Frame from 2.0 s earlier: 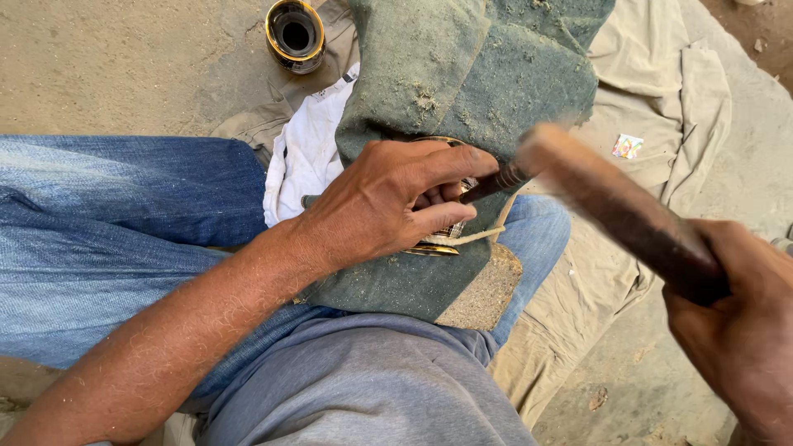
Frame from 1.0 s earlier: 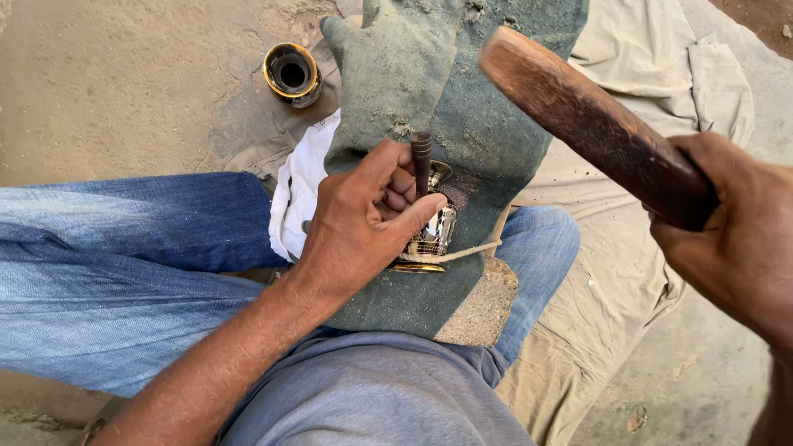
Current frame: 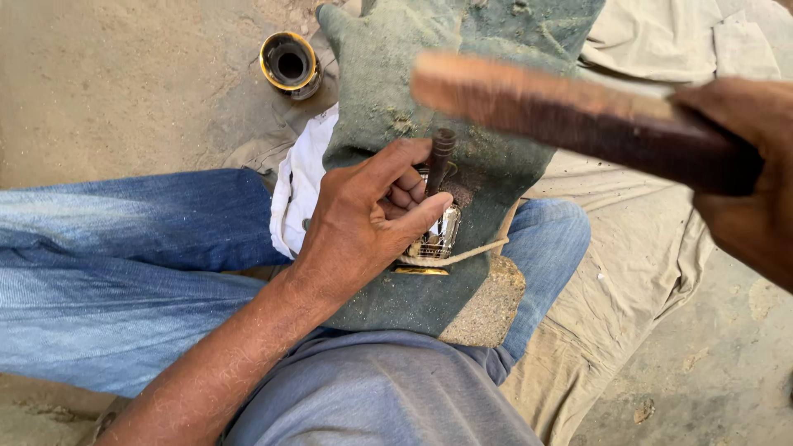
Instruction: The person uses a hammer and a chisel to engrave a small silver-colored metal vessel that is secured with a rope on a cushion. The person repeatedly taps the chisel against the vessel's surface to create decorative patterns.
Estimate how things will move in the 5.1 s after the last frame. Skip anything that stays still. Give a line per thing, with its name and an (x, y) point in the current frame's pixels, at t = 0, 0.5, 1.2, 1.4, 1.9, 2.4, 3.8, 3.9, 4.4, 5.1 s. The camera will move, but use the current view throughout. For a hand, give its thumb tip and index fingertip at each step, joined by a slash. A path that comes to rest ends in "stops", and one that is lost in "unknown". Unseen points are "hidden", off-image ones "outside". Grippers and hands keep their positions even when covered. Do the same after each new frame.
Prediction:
dark metal chisel: (437, 167) (441, 168) (445, 168) (445, 170) (449, 171) (450, 176) (411, 181) (405, 185) (414, 191) (449, 171)
wooden stick mallet: (601, 124) (667, 83) (617, 121) (633, 112) (628, 159) (731, 116) (723, 160) (728, 136) (548, 151) (605, 130)
left hand: (444, 205)/(437, 151) (447, 204)/(439, 146) (446, 208)/(443, 152) (447, 209)/(444, 155) (446, 212)/(446, 160) (449, 214)/(449, 160) (439, 205)/(409, 196) (436, 203)/(402, 200) (439, 202)/(415, 194) (457, 206)/(443, 172)
right hand: (689, 162)/(679, 126) (676, 167)/(677, 119) (675, 180)/(658, 155) (667, 170)/(665, 157) (671, 184)/(674, 179) (663, 191)/(675, 185) (636, 228)/(662, 191) (638, 215)/(662, 177) (612, 168)/(626, 120) (626, 172)/(646, 137)

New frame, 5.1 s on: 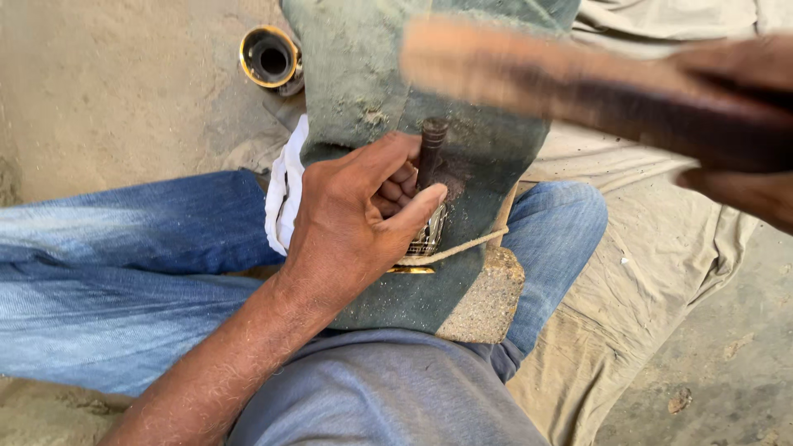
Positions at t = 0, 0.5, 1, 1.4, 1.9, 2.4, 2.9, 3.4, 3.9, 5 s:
dark metal chisel: (429, 159) (460, 160) (475, 170) (476, 170) (476, 168) (476, 172) (479, 180) (487, 175) (498, 198) (495, 214)
wooden stick mallet: (619, 99) (771, 165) (646, 170) (724, 152) (739, 153) (693, 166) (641, 206) (640, 229) (600, 271) (569, 302)
left hand: (440, 197)/(422, 161) (452, 208)/(459, 151) (462, 210)/(482, 154) (462, 213)/(485, 153) (461, 208)/(484, 146) (460, 212)/(486, 148) (460, 217)/(493, 151) (463, 209)/(483, 158) (468, 229)/(504, 185) (461, 236)/(504, 202)
right hand: (645, 146)/(669, 103) (692, 179)/(722, 188) (636, 239)/(666, 170) (649, 260)/(671, 188) (644, 256)/(669, 188) (643, 265)/(670, 228) (632, 283)/(657, 260) (594, 296)/(619, 260) (558, 321)/(580, 306) (536, 349)/(554, 333)

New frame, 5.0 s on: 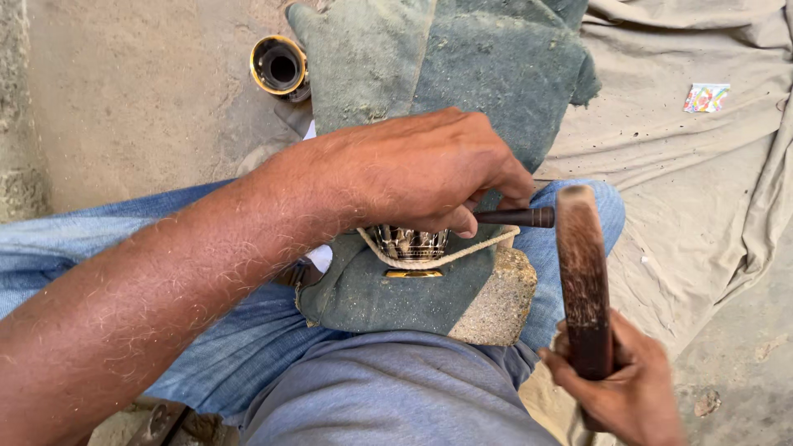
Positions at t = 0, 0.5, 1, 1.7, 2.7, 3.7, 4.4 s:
dark metal chisel: (506, 217) (494, 152) (505, 188) (245, 201) (378, 185) (412, 130) (440, 119)
wooden stick mallet: (585, 304) (709, 229) (633, 220) (592, 266) (601, 271) (609, 241) (782, 145)
left hand: (472, 239)/(515, 204) (472, 198)/(486, 153) (477, 223)/(513, 179) (256, 224)/(240, 198) (382, 220)/(384, 186) (421, 174)/(420, 134) (433, 169)/(444, 104)
right hand: (552, 351)/(570, 335) (615, 289)/(648, 261) (628, 268)/(659, 220) (563, 254)/(577, 249) (574, 242)/(592, 234) (578, 244)/(592, 232) (676, 195)/(726, 145)

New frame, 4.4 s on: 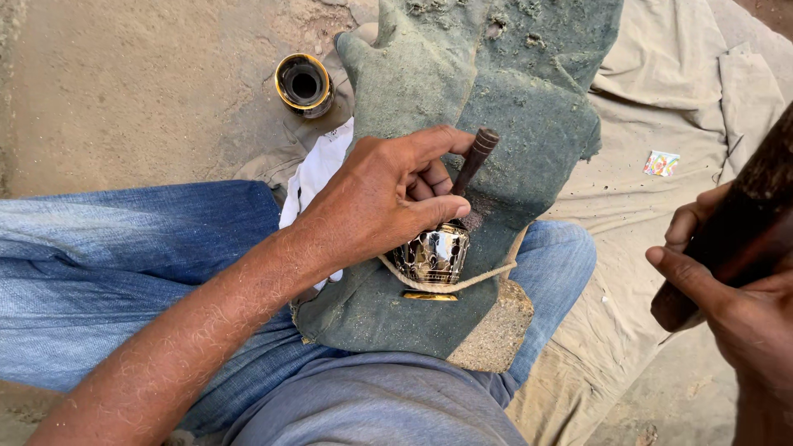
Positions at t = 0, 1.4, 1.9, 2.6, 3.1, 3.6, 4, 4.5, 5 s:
dark metal chisel: (471, 166) (487, 183) (491, 186) (492, 191) (452, 173) (464, 174) (465, 172) (471, 174) (474, 175)
wooden stick mallet: (743, 223) (699, 164) (745, 164) (681, 216) (681, 131) (660, 156) (650, 163) (655, 135) (756, 112)
left hand: (460, 210)/(476, 154) (470, 225)/(496, 159) (472, 226)/(507, 157) (475, 223)/(509, 163) (460, 217)/(449, 175) (465, 220)/(462, 164) (463, 217)/(466, 161) (462, 218)/(472, 161) (465, 218)/(476, 164)
right hand: (657, 254)/(699, 217) (690, 252)/(697, 252) (695, 263)/(699, 257) (708, 259)/(722, 254) (733, 216)/(741, 166) (740, 200)/(728, 175) (723, 208)/(706, 186) (705, 203)/(703, 171) (704, 214)/(705, 175)

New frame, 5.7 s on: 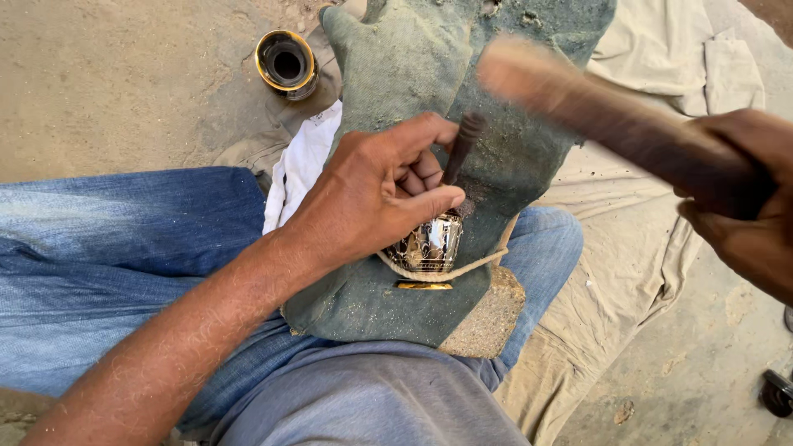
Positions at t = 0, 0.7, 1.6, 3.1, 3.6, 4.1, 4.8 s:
dark metal chisel: (458, 154) (475, 160) (502, 233) (502, 225) (501, 224) (499, 225) (508, 225)
wooden stick mallet: (632, 130) (648, 121) (656, 281) (724, 281) (732, 257) (729, 251) (719, 266)
left hand: (457, 202)/(458, 160) (462, 210)/(468, 167) (477, 265)/(520, 218) (477, 248)/(515, 206) (475, 245)/(512, 204) (477, 253)/(515, 207) (480, 257)/(512, 205)
right hand: (684, 199)/(693, 146) (670, 198)/(680, 152) (599, 321)/(624, 290) (628, 288)/(657, 266) (642, 289)/(674, 264) (639, 289)/(682, 253) (620, 292)/(652, 273)

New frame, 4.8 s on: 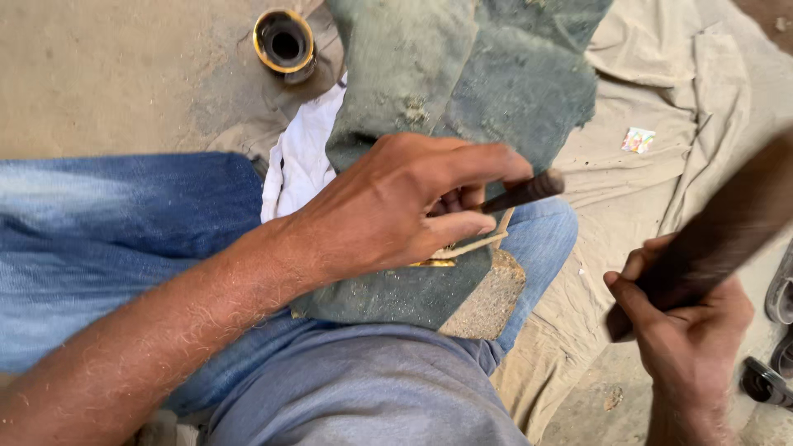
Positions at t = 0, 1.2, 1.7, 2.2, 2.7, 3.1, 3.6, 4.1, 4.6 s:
dark metal chisel: (514, 197) (502, 199) (506, 204) (509, 205) (511, 210) (511, 204) (507, 215) (491, 163) (494, 178)
wooden stick mallet: (712, 242) (687, 223) (687, 266) (676, 230) (653, 239) (684, 280) (602, 256) (655, 264) (640, 213)
left hand: (486, 230)/(519, 176) (478, 233)/(506, 181) (485, 236)/(520, 185) (483, 235)/(523, 186) (483, 237)/(528, 189) (481, 231)/(526, 188) (474, 240)/(521, 199) (473, 206)/(497, 149) (474, 219)/(505, 160)
right hand: (617, 270)/(649, 251) (619, 266)/(640, 226) (623, 275)/(662, 240) (605, 277)/(632, 248) (605, 279)/(629, 263) (616, 286)/(651, 260) (594, 290)/(613, 263) (594, 282)/(617, 260) (617, 266)/(630, 239)

